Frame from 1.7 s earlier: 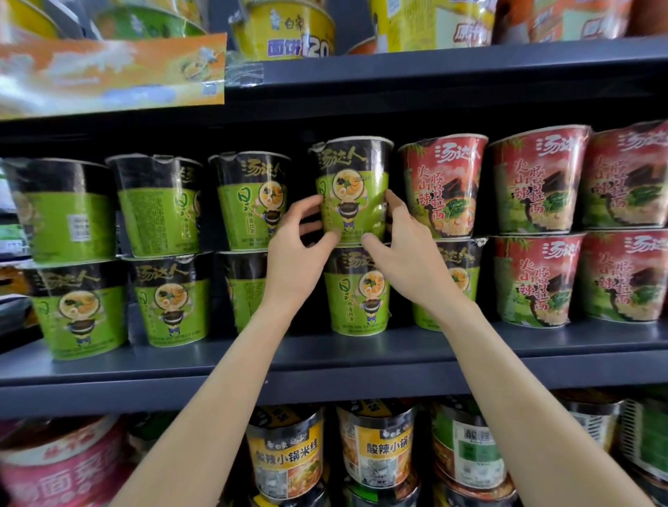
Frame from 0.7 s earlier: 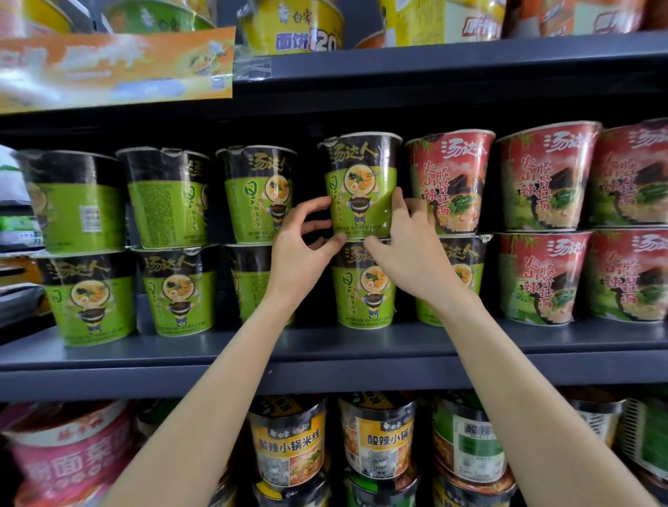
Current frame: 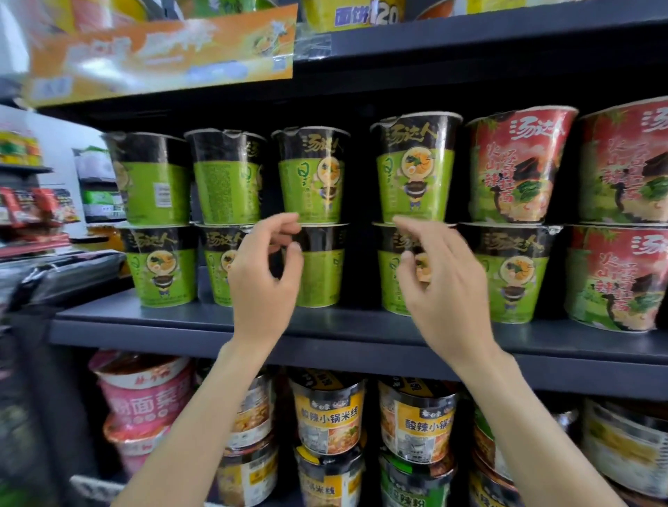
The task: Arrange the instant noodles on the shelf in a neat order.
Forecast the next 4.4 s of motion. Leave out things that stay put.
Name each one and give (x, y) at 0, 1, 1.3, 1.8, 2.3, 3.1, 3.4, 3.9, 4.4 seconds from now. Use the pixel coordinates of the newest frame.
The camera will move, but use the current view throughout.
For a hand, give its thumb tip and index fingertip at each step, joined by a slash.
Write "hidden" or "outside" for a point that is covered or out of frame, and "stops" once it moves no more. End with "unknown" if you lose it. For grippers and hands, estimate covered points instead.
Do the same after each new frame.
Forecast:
green and black noodle cup: (318, 266) (296, 267) (309, 268) (309, 267) (308, 267) (314, 265) stops
left hand: (296, 240)/(295, 213) (310, 263)/(288, 221) (321, 265)/(295, 220) (304, 248)/(277, 206) (303, 253)/(287, 214) (299, 202)/(285, 168) (312, 213)/(292, 169) (310, 210)/(292, 179) (324, 245)/(297, 197)
right hand: (406, 248)/(395, 216) (322, 268)/(356, 226) (332, 263)/(367, 223) (335, 264)/(369, 220) (328, 266)/(353, 217) (318, 200)/(356, 162) (321, 209)/(354, 163) (327, 219)/(352, 173) (324, 275)/(356, 226)

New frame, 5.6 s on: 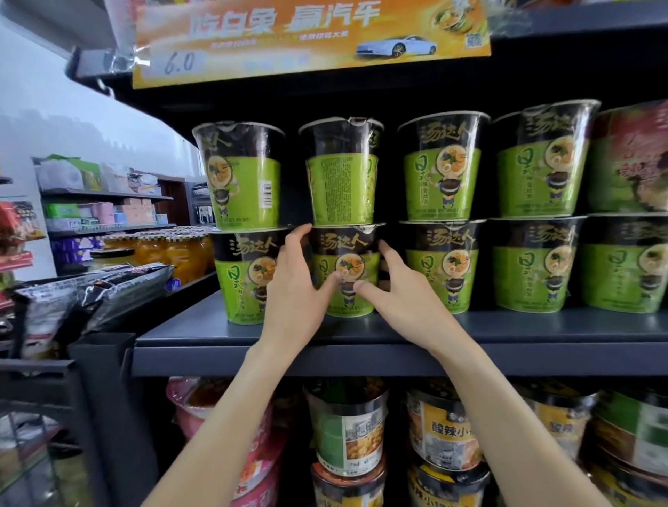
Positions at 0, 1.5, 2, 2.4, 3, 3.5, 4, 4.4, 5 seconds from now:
green and black noodle cup: (246, 277) (246, 277) (246, 277) (246, 277) (246, 277) (246, 277) (246, 277) (264, 273) (269, 270)
left hand: (343, 270)/(309, 220) (348, 246)/(319, 191) (338, 206)/(326, 169) (341, 232)/(315, 181) (352, 260)/(322, 198) (357, 259)/(327, 197) (248, 262)/(178, 219) (268, 274)/(222, 222) (266, 275)/(236, 226)
right hand: (352, 276)/(379, 229) (360, 220)/(382, 168) (360, 221)/(371, 176) (353, 231)/(367, 182) (365, 254)/(378, 200) (359, 251)/(381, 195) (318, 275)/(311, 233) (273, 281)/(290, 229) (270, 279)/(285, 228)

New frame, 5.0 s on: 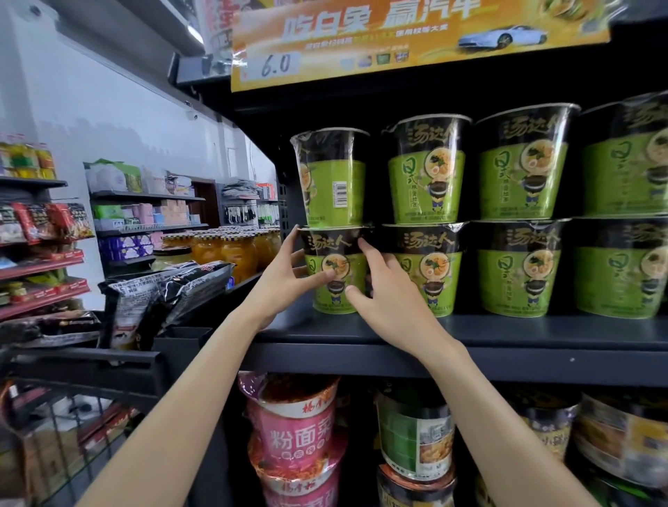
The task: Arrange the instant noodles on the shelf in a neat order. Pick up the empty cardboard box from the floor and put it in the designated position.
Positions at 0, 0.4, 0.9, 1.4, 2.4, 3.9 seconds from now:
left hand: (334, 274)/(301, 226) (305, 184)/(306, 180) (320, 211)/(300, 177) (330, 213)/(304, 176) (332, 228)/(306, 192) outside
right hand: (345, 279)/(357, 227) (335, 211)/(341, 165) (342, 215)/(360, 171) (336, 217)/(362, 172) (344, 256)/(350, 212) outside

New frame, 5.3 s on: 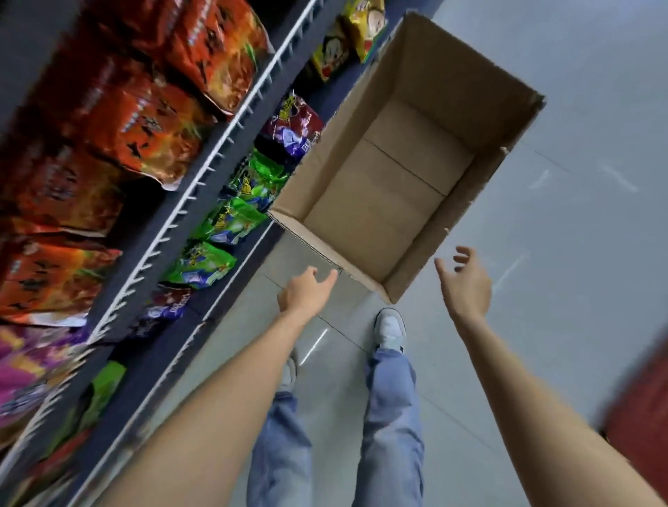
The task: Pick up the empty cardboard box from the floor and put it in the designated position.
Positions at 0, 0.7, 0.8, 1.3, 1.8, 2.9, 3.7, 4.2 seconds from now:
empty brown cardboard box: (405, 162) (416, 185) (415, 206) (363, 373) outside outside outside outside
left hand: (334, 269)/(315, 268) (333, 297)/(324, 289) (325, 322)/(311, 310) outside outside outside outside outside
right hand: (438, 256)/(457, 250) (443, 293)/(451, 263) (442, 324)/(454, 288) outside outside outside outside outside

